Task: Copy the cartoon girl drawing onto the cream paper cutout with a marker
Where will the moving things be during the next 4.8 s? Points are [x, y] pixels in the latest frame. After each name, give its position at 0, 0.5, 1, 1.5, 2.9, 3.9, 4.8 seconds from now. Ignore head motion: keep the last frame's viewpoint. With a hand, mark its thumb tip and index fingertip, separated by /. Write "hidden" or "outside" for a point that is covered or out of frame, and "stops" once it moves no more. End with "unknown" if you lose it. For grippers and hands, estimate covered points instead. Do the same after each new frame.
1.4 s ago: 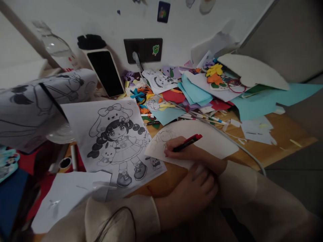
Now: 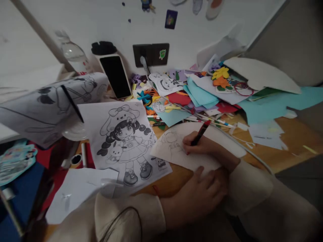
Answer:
black and red marker: [199, 136] [191, 140] [188, 144] [189, 145] [194, 142] [198, 139] [192, 146]
right hand: [184, 149]/[194, 148] [171, 152]/[180, 153] [170, 154]/[181, 154] [171, 155]/[182, 155] [178, 152]/[187, 153] [185, 151]/[193, 151] [171, 154]/[180, 154]

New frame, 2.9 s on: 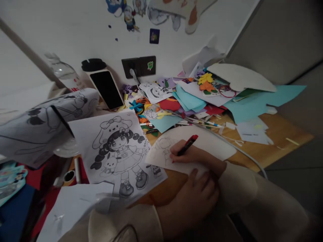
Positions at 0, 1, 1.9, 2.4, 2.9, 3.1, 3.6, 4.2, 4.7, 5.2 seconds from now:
black and red marker: [186, 147] [189, 143] [184, 150] [182, 150] [183, 152] [182, 152] [195, 140] [194, 141] [194, 142] [185, 152]
right hand: [172, 158]/[181, 157] [178, 155]/[186, 155] [164, 161]/[173, 160] [165, 160]/[175, 162] [164, 162]/[176, 162] [164, 162]/[175, 163] [181, 151]/[192, 151] [180, 152]/[190, 153] [181, 152]/[191, 153] [167, 162]/[176, 164]

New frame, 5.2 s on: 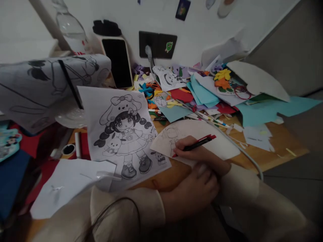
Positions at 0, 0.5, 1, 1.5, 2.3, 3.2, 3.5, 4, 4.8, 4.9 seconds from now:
right hand: [174, 151]/[183, 154] [173, 151]/[182, 154] [175, 151]/[184, 156] [175, 149]/[183, 150] [174, 152]/[181, 154] [176, 149]/[185, 151] [177, 149]/[187, 150] [179, 149]/[188, 150] [181, 148]/[191, 148] [181, 147]/[191, 149]

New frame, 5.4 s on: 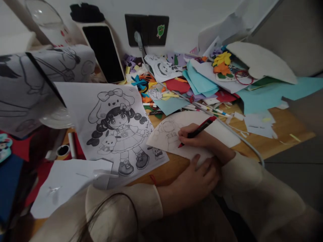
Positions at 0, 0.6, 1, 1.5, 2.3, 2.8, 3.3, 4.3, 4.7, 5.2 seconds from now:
black and red marker: [197, 131] [200, 129] [201, 128] [202, 127] [211, 123] [200, 132] [232, 113] [212, 112] [218, 113] [201, 118]
left hand: [212, 187]/[219, 175] [211, 186]/[220, 175] [211, 187]/[220, 176] [211, 187]/[220, 176] [210, 185]/[220, 175] [212, 187]/[219, 174] [212, 187]/[218, 175] [214, 191]/[225, 183] [211, 186]/[218, 173] [209, 183]/[214, 170]
right hand: [180, 139]/[190, 141] [183, 139]/[192, 139] [184, 138]/[194, 138] [187, 138]/[197, 137] [187, 127]/[197, 131] [176, 140]/[181, 138] [204, 107]/[210, 115] [203, 102]/[190, 112] [196, 109]/[192, 121] [177, 127]/[183, 125]

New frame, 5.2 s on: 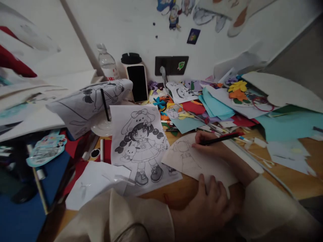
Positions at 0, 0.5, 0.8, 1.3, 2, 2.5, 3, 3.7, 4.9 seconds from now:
black and red marker: [218, 140] [212, 136] [210, 140] [209, 140] [209, 140] [209, 139] [210, 139] [210, 139] [212, 142]
right hand: [193, 146]/[199, 145] [193, 145]/[203, 148] [190, 147]/[200, 151] [190, 147]/[200, 150] [191, 146]/[202, 150] [192, 147]/[202, 150] [193, 148]/[203, 150] [195, 148]/[205, 149] [193, 151]/[203, 154]

